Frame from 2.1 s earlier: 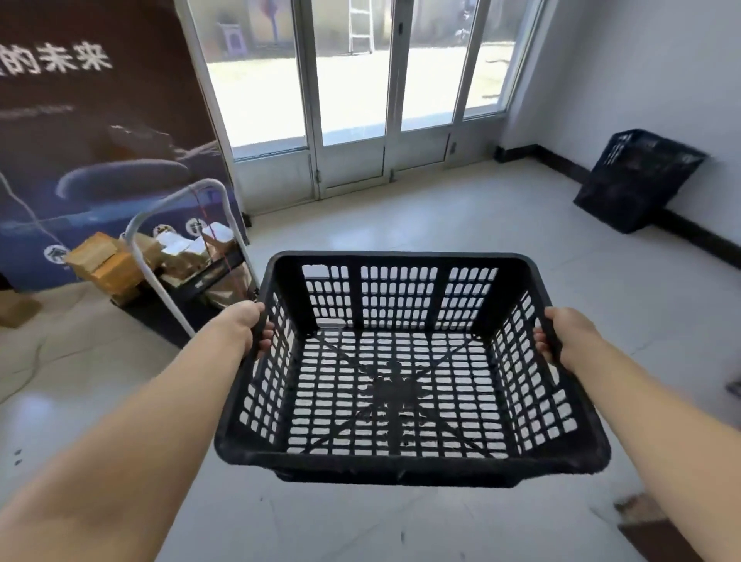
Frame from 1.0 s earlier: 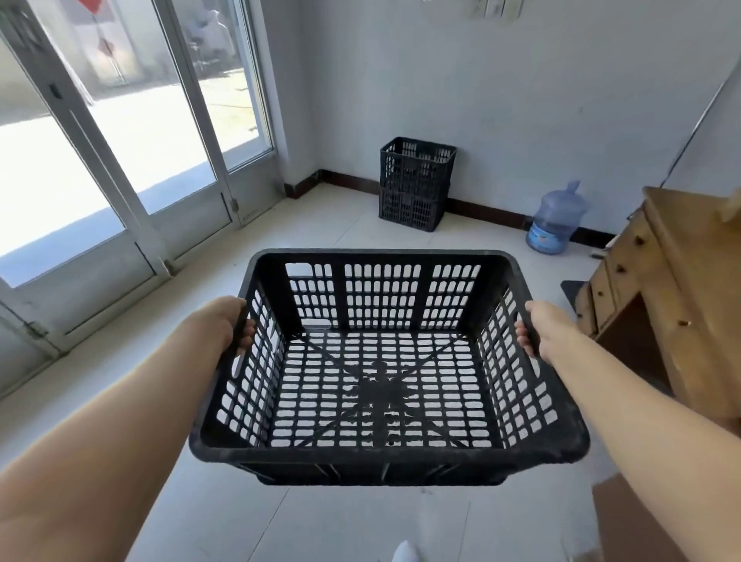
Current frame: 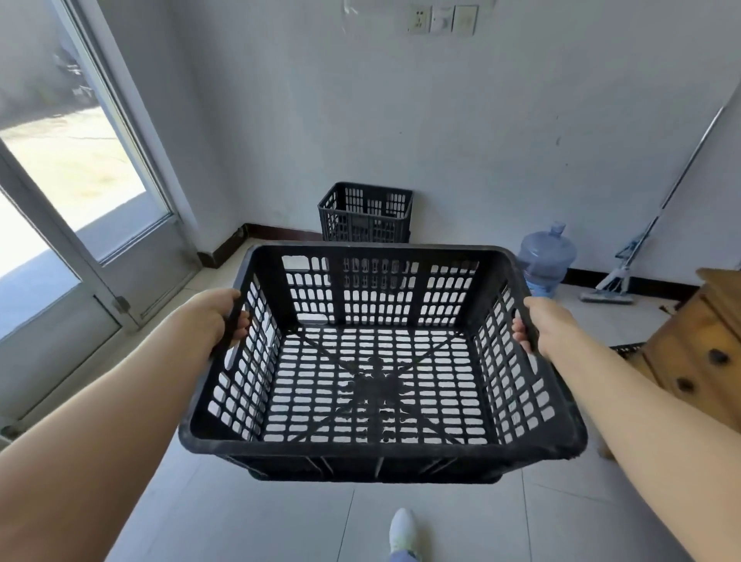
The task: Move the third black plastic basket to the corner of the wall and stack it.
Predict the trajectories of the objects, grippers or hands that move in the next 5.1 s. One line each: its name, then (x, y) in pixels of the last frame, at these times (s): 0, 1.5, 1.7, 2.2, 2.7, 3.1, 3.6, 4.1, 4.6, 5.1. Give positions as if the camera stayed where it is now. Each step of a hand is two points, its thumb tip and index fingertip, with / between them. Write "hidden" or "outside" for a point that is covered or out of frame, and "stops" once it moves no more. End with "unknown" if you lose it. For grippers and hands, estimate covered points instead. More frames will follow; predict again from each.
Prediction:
black plastic basket: (380, 364) (361, 160) (364, 157) (367, 160) (367, 168) stops
left hand: (241, 297)/(250, 311) (303, 126)/(306, 128) (311, 123)/(314, 126) (324, 128)/(326, 130) (326, 138)/(327, 139) (328, 143)/(329, 144) (328, 142)/(329, 145) (327, 141)/(328, 145) (326, 142)/(327, 141) (354, 108)/(356, 112)
right hand: (522, 304)/(513, 319) (422, 128)/(417, 134) (419, 128)/(416, 134) (417, 135)/(413, 142) (416, 144)/(412, 151) (415, 148)/(411, 156) (416, 148)/(412, 157) (416, 147)/(412, 156) (416, 150)/(417, 159) (392, 116)/(395, 121)

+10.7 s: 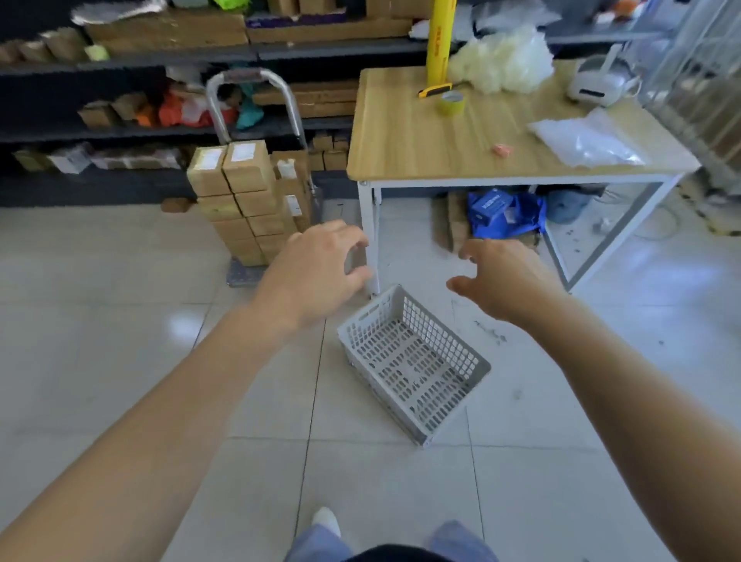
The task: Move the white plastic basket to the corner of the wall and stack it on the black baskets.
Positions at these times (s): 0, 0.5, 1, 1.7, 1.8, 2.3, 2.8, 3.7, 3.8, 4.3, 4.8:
white plastic basket: (413, 364) (413, 364) (413, 364) (413, 364) (413, 364) (408, 362) (409, 365) (543, 405) (571, 430) outside outside
left hand: (374, 264)/(369, 239) (409, 213)/(414, 200) (405, 220)/(411, 214) (374, 303)/(370, 304) (371, 307)/(369, 305) (379, 300)/(376, 307) (383, 285)/(379, 296) (551, 246)/(530, 262) (580, 258)/(558, 271) outside outside
right hand: (449, 274)/(463, 258) (454, 243)/(474, 233) (458, 257)/(477, 255) (447, 367)/(458, 378) (451, 377)/(466, 390) (468, 388)/(463, 401) (493, 398)/(479, 404) outside outside outside unknown

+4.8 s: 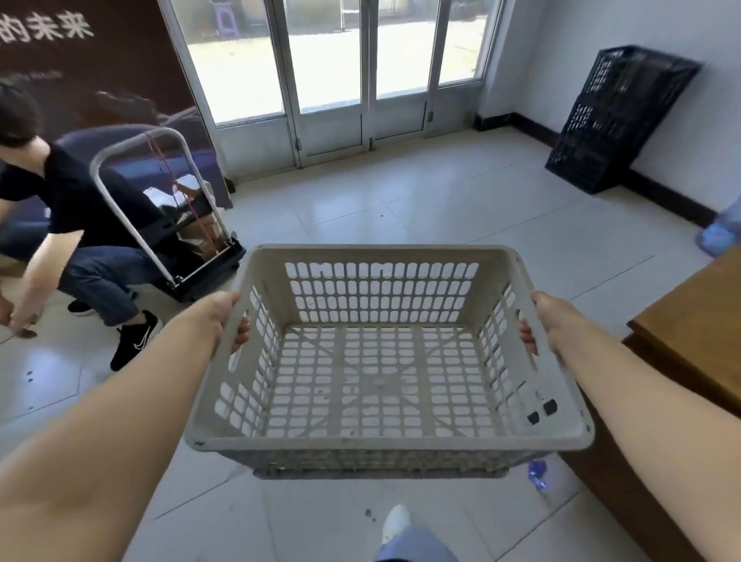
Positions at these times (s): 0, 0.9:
white plastic basket: (384, 363) (472, 180)
left hand: (240, 294)/(247, 319) (413, 117)/(414, 126)
right hand: (527, 295)/(517, 317) (591, 174)/(575, 187)

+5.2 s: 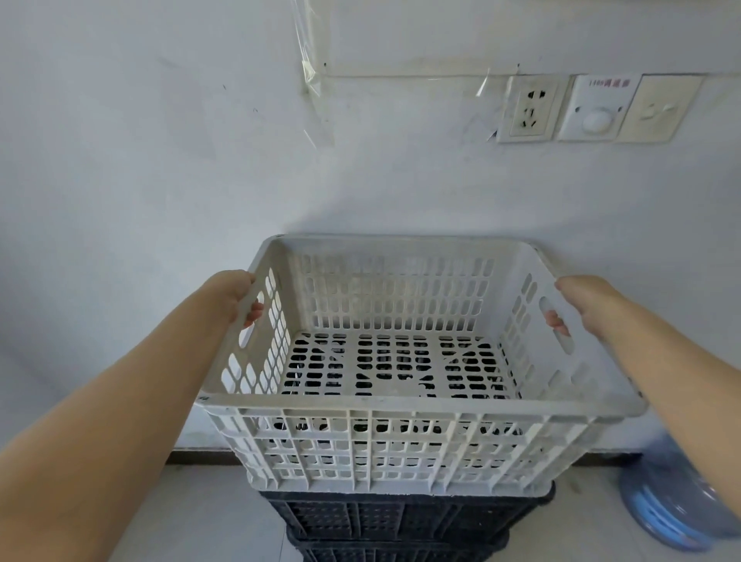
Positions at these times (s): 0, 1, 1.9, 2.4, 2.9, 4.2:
right hand: (563, 292)/(556, 298) (570, 294)/(561, 296) (573, 276)/(563, 286) (575, 297)/(566, 304) (577, 303)/(568, 302) (572, 294)/(565, 303)

